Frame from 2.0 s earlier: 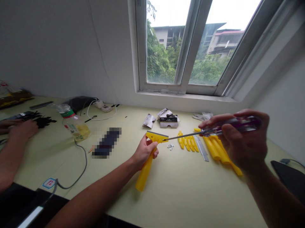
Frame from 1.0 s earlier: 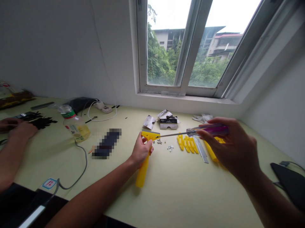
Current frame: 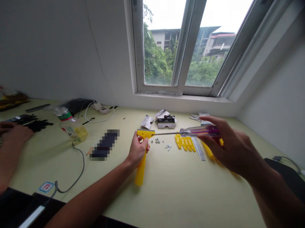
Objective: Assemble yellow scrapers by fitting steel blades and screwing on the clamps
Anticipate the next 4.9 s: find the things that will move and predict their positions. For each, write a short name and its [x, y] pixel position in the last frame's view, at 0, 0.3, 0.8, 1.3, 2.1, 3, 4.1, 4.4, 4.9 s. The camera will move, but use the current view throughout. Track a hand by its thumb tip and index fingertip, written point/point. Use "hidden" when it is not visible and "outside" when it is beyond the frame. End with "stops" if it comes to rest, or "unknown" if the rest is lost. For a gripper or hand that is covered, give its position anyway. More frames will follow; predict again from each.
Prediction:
yellow scraper with blade: [143, 155] [144, 156] [143, 155] [144, 155] [143, 154] [134, 145] [147, 149] stops
purple-handled screwdriver: [190, 132] [190, 131] [190, 130] [190, 128] [187, 130] [186, 133] [161, 170] stops
left hand: [150, 137]/[145, 135] [150, 138]/[146, 136] [150, 137]/[145, 136] [151, 138]/[146, 135] [150, 137]/[145, 136] [138, 129]/[134, 127] [153, 136]/[146, 135] [156, 138]/[150, 135] [155, 138]/[150, 135]
right hand: [201, 136]/[199, 117] [200, 134]/[199, 117] [200, 132]/[208, 112] [200, 130]/[201, 116] [196, 132]/[196, 119] [194, 137]/[199, 132] [167, 147]/[166, 149] [167, 146]/[167, 148] [171, 148]/[167, 147]

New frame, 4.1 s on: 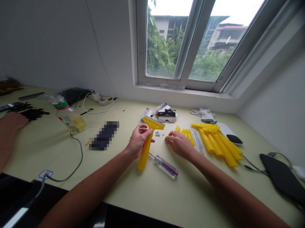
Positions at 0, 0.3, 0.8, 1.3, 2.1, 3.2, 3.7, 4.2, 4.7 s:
yellow scraper with blade: [148, 142] [150, 144] [149, 143] [149, 145] [153, 147] [159, 138] [144, 131] [144, 135] [151, 145]
left hand: [154, 130]/[147, 128] [157, 132]/[151, 129] [156, 131]/[151, 128] [158, 133]/[151, 129] [162, 136]/[161, 133] [156, 143]/[168, 136] [146, 131]/[155, 125] [153, 131]/[156, 125] [159, 134]/[159, 127]
right hand: [167, 141]/[166, 142] [167, 139]/[167, 142] [171, 142]/[167, 141] [170, 143]/[169, 144] [170, 136]/[169, 136] [167, 137]/[163, 137] [165, 135]/[162, 134] [165, 135]/[164, 138] [165, 130]/[164, 130]

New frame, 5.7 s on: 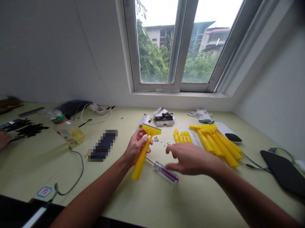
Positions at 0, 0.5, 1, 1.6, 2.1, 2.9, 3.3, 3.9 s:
purple-handled screwdriver: [161, 168] [184, 144] [212, 119] [200, 121] [195, 124] [182, 120] [184, 122] [185, 120]
left hand: [150, 137]/[148, 132] [145, 134]/[143, 129] [154, 141]/[152, 136] [154, 141]/[152, 137] [152, 140]/[151, 136] [147, 135]/[144, 131] stops
right hand: [166, 165]/[169, 158] [194, 138]/[190, 134] [221, 111]/[242, 103] [206, 115]/[223, 108] [199, 122]/[214, 116] [194, 120]/[193, 110] [195, 121]/[195, 109] [196, 119]/[195, 107]

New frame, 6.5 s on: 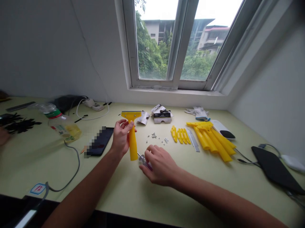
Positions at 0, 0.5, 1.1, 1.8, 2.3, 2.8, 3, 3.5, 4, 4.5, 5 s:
yellow scraper with blade: [132, 134] [135, 140] [132, 138] [132, 137] [128, 136] [135, 140] [135, 141] [126, 136] [140, 132] [163, 148] [168, 145]
black and white card sleeve: [144, 118] [144, 118] [140, 116] [142, 124] [141, 123] [152, 143] [149, 136] [144, 149] [151, 144] [156, 139] [157, 134]
left hand: [135, 123]/[127, 120] [143, 127]/[141, 123] [136, 124]/[137, 122] [135, 123]/[135, 121] [131, 121]/[131, 119] [135, 125]/[136, 124] [134, 125]/[136, 124] [118, 122]/[119, 121] [136, 126]/[133, 122] [157, 144]/[157, 131] [154, 139]/[154, 129]
right hand: [143, 165]/[147, 160] [150, 121]/[149, 114] [140, 122]/[140, 118] [140, 118]/[141, 115] [147, 115]/[148, 114] [158, 129]/[160, 130] [160, 130]/[161, 132] [157, 137]/[157, 139] [164, 127]/[165, 130] [168, 123]/[168, 125] [168, 120]/[169, 121]

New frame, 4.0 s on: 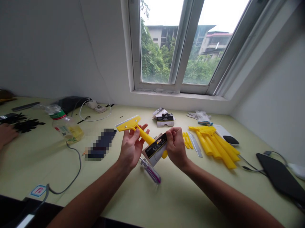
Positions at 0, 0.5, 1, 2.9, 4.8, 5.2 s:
yellow scraper with blade: [144, 136] [167, 153] [172, 151] [133, 122] stops
black and white card sleeve: [156, 149] [161, 145] [162, 139] [138, 114] stops
yellow scraper handle: [203, 140] [203, 140] [203, 140] hidden [204, 125] [159, 141]
left hand: [139, 129]/[136, 126] [160, 149]/[160, 135] [158, 143]/[157, 133] [137, 120]/[138, 114] [170, 122]/[170, 121] [164, 143]/[163, 144]
right hand: [167, 131]/[168, 134] [171, 128]/[171, 129] [171, 124]/[172, 125] [216, 147]/[204, 135] [199, 123]/[194, 121] [200, 154]/[190, 139]

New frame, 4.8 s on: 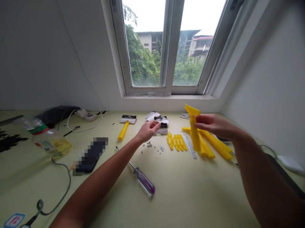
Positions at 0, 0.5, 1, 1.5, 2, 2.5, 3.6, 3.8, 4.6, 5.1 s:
yellow scraper handle: [194, 127] [150, 147] [148, 153] [152, 166] [151, 168] [151, 168] [147, 175] [144, 172] [132, 169] [132, 171]
steel blade: hidden [192, 148] [196, 153] [159, 130] [152, 136] [152, 137] [150, 141] [149, 142] [138, 140] [141, 142]
left hand: [161, 127]/[161, 125] [154, 149]/[155, 150] [153, 157]/[152, 155] [163, 183]/[156, 161] [163, 185]/[156, 163] [162, 186]/[157, 163] [155, 158]/[156, 150] [152, 144]/[154, 150] [140, 139]/[140, 144] [141, 140]/[141, 146]
right hand: [188, 125]/[184, 124] [193, 156]/[184, 141] [195, 148]/[189, 142] [170, 129]/[170, 126] [160, 138]/[163, 138] [161, 139]/[163, 139] [157, 142]/[159, 147] [156, 146]/[159, 152] [158, 146]/[157, 147] [157, 146]/[158, 148]

